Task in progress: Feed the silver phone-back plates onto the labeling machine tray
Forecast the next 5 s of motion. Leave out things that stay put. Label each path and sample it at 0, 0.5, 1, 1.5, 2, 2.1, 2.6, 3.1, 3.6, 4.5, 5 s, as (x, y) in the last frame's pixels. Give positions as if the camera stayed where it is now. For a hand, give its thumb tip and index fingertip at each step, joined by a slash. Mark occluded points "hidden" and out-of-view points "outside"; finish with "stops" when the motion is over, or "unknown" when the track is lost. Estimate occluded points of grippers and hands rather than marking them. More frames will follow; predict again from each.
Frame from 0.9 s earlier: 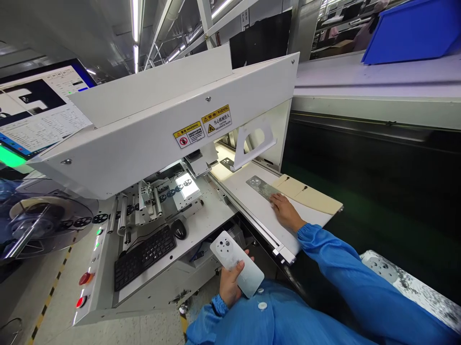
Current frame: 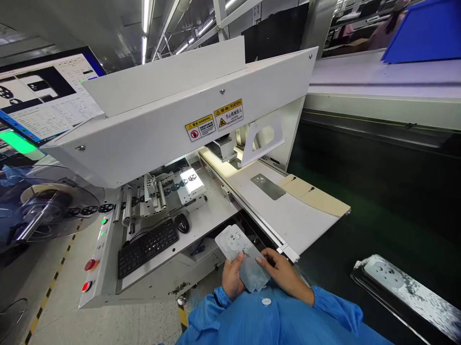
silver phone-back plate: (245, 260) (236, 262) (235, 254) (235, 253) (234, 253) (234, 252) (235, 252) (240, 254) (256, 235) (290, 204) (289, 199)
right hand: (256, 256)/(260, 262) (260, 256)/(258, 245) (256, 269)/(251, 250) (255, 269)/(252, 250) (255, 268)/(252, 249) (256, 268)/(251, 249) (255, 268)/(252, 249) (256, 270)/(252, 250) (267, 254)/(264, 237) (281, 222)/(282, 212) (274, 219)/(279, 209)

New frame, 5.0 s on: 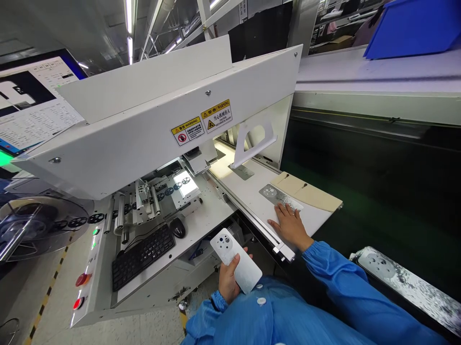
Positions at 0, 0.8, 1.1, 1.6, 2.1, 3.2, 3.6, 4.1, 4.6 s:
silver phone-back plate: (281, 199) (269, 196) stops
silver phone-back plate: (236, 261) (238, 260) (239, 261) (243, 259) stops
left hand: (238, 252)/(238, 243) (232, 249)/(240, 245) (232, 251)/(243, 247) (240, 255)/(246, 256) (242, 256)/(246, 254) (247, 260)/(252, 256) stops
right hand: (270, 218)/(274, 207) (260, 235)/(257, 231) (248, 267)/(250, 264) (256, 260)/(255, 248) (254, 277)/(249, 251) (255, 277)/(250, 255) stops

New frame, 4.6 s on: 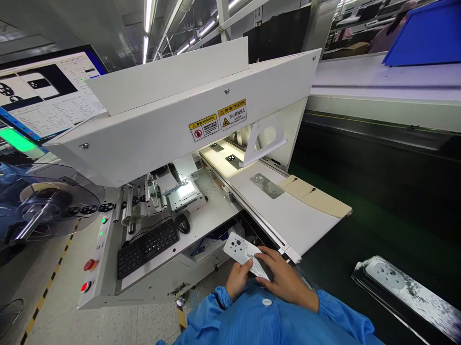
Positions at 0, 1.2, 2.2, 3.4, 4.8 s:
silver phone-back plate: (249, 257) (251, 257) (298, 215) (296, 206) (301, 199)
left hand: (251, 259)/(256, 255) (253, 259)/(259, 257) (261, 264)/(264, 259) (259, 261)/(262, 258) (282, 267)/(281, 264)
right hand: (258, 277)/(253, 255) (259, 277)/(255, 255) (303, 228)/(305, 217) (281, 225)/(283, 213) (424, 321)/(431, 302)

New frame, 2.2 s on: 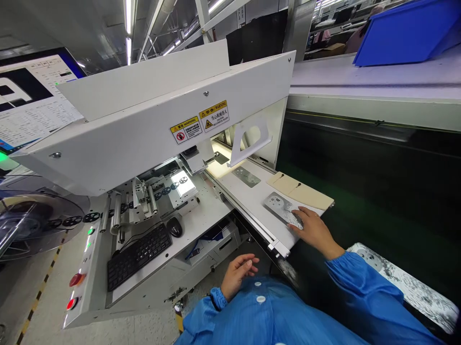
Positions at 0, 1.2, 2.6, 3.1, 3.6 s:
silver phone-back plate: (285, 210) (282, 202) (267, 191) stops
stack of silver phone-back plates: (396, 278) (396, 278) (396, 278) (392, 274) (373, 255)
left hand: (251, 260)/(255, 256) (249, 258)/(253, 255) (271, 262)/(271, 259) (272, 259)/(271, 257) (279, 270)/(277, 252)
right hand: (291, 222)/(292, 212) (271, 220)/(272, 208) (399, 298)/(405, 280) (396, 295)/(394, 278) (373, 277)/(375, 262)

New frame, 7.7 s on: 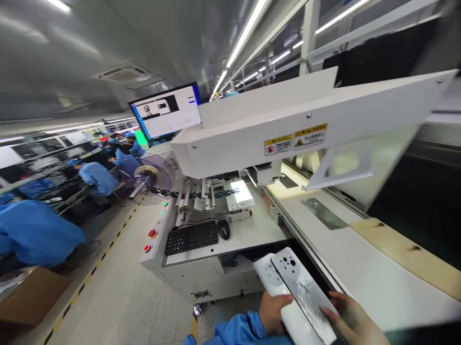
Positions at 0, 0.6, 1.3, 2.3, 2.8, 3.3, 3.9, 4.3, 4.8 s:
stack of silver phone-back plates: (282, 292) (294, 302) (292, 298) (293, 294) (291, 296) stops
silver phone-back plate: (306, 292) (330, 304) (374, 265) (357, 254) (385, 270) (384, 268) (383, 265) (366, 250) (366, 250)
left hand: (295, 299)/(290, 278) (301, 296)/(308, 296) (299, 293)/(304, 291) (299, 289)/(302, 285) (298, 290)/(301, 287) (300, 291)/(302, 288) (300, 290)/(302, 287) (301, 292)/(304, 289) (298, 299)/(301, 282)

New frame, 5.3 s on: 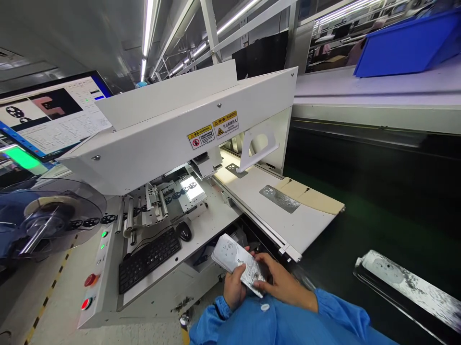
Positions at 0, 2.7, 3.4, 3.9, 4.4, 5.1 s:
stack of silver phone-back plates: (240, 265) hidden hidden (422, 334) (411, 319) (398, 312)

